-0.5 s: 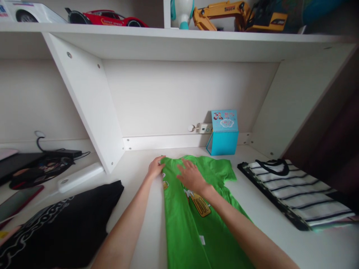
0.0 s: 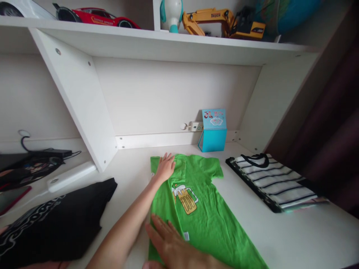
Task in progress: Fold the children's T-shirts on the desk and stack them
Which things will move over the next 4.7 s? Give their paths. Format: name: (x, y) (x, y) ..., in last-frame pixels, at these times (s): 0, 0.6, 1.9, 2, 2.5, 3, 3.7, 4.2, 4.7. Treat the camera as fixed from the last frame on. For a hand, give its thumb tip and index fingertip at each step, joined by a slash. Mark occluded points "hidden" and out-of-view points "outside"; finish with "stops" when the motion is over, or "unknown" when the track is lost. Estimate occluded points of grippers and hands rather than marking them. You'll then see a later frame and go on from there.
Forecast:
green T-shirt: (196, 211) (195, 212) (180, 216) (180, 216) (177, 211) (177, 216) (182, 237) (182, 223) (176, 191)
left hand: (173, 163)/(174, 158) (184, 173)/(182, 164) (165, 162)/(164, 157) (171, 161)/(171, 155) (192, 170)/(187, 159) (172, 172)/(164, 161) outside (157, 249)/(166, 236) (159, 172)/(154, 174)
right hand: (148, 262)/(149, 221) (214, 168)/(217, 168) unknown

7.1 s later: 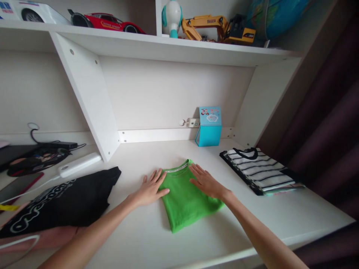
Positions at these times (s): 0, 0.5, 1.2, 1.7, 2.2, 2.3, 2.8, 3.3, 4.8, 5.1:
green T-shirt: (188, 196) (186, 191) (261, 163) (265, 169) (260, 170) (262, 170) stops
black T-shirt with white lettering: (65, 201) (65, 201) (65, 201) (65, 201) (60, 206) (60, 207) (139, 156) (187, 184) (223, 97) (208, 129)
left hand: (168, 189)/(166, 173) (171, 189)/(168, 178) (245, 170)/(235, 150) (232, 175)/(220, 156) unknown
right hand: (192, 181)/(190, 169) (201, 182)/(202, 181) (274, 153)/(272, 147) (247, 150)/(258, 146) (233, 150)/(239, 147) (232, 150)/(237, 146) (197, 152)/(198, 126) (200, 147)/(200, 146) outside (345, 22)/(332, 27)

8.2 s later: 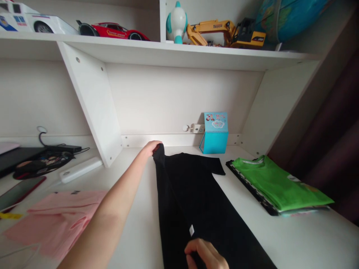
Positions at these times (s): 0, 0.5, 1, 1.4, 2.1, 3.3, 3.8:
black T-shirt with white lettering: (193, 209) (198, 209) (197, 207) (196, 206) (196, 206) (187, 210) (183, 198)

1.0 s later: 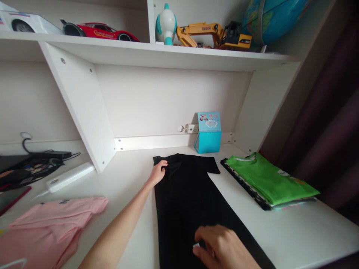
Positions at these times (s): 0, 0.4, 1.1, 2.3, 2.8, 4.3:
black T-shirt with white lettering: (194, 208) (192, 207) (193, 206) (183, 212) (180, 199) (182, 228)
left hand: (165, 167)/(168, 161) (172, 169)/(176, 169) (168, 164)/(171, 158) (167, 168)/(167, 163) (191, 165)/(186, 157) unknown
right hand: (196, 247)/(198, 249) (181, 169)/(178, 161) (199, 155)/(202, 155) (218, 235)/(211, 236) (200, 243)/(195, 215) outside

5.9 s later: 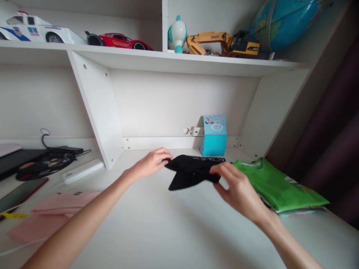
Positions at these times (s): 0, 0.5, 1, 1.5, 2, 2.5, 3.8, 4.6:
black T-shirt with white lettering: (194, 170) (199, 203) (199, 200) (201, 200) (199, 199) (195, 201) stops
left hand: (166, 162)/(173, 162) (176, 194)/(181, 188) (175, 194)/(176, 195) (187, 174)/(186, 176) (182, 173)/(179, 169) (177, 182)/(181, 183) (177, 187)/(171, 188) (177, 186)/(170, 187)
right hand: (218, 181)/(209, 177) (217, 188)/(211, 185) (214, 212)/(213, 212) (216, 175)/(218, 177) (214, 178)/(214, 170) (198, 211)/(194, 190) (205, 180)/(209, 184) (199, 178)/(200, 180)

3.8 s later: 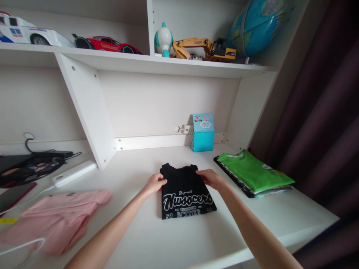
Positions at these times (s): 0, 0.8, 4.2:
black T-shirt with white lettering: (186, 191) (185, 191) (242, 171)
pink T-shirt: (56, 219) (56, 219) (130, 190)
left hand: (169, 181)/(164, 182) (169, 180)/(163, 182) (196, 241)/(205, 236)
right hand: (195, 172)/(198, 175) (189, 171)/(190, 173) (162, 163)/(161, 165)

